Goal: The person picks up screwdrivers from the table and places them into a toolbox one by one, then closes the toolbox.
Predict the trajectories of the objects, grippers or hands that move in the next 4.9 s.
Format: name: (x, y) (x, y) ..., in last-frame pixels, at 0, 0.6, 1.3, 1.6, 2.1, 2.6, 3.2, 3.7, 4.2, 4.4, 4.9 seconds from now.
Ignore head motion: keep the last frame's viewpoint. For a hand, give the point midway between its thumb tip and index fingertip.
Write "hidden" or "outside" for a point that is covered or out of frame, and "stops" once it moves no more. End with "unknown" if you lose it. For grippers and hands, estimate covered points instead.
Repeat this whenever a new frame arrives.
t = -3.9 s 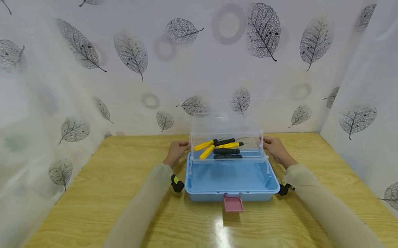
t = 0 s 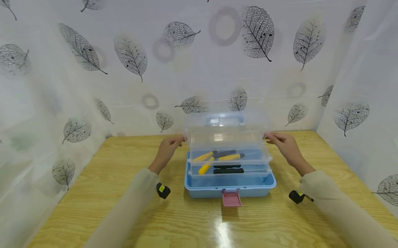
left hand: (185, 139) (183, 138) (186, 145) (188, 150) (188, 157) (188, 167) (188, 172) (188, 171) (188, 171) (188, 168) (201, 161)
right hand: (265, 136) (270, 136) (273, 140) (273, 144) (272, 152) (270, 163) (270, 170) (268, 170) (269, 172) (270, 170) (263, 165)

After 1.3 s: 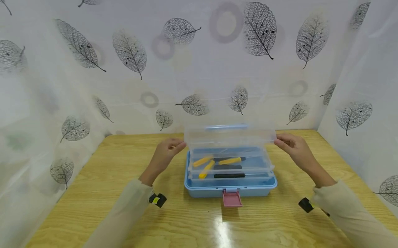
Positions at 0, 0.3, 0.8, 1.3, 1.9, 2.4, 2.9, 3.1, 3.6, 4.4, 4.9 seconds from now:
left hand: (186, 144) (188, 149) (189, 156) (188, 167) (188, 171) (188, 171) (188, 171) (189, 168) (202, 161) (207, 166) (208, 166)
right hand: (274, 140) (274, 144) (273, 152) (271, 163) (271, 170) (269, 170) (270, 172) (271, 170) (265, 165) (231, 202) (232, 206)

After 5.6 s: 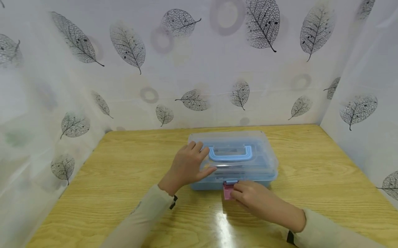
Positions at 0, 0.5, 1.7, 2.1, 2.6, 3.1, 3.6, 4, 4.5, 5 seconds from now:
right hand: (233, 200) (232, 189) (234, 192) (234, 182) (232, 181) (233, 182) (232, 184) (232, 184) stops

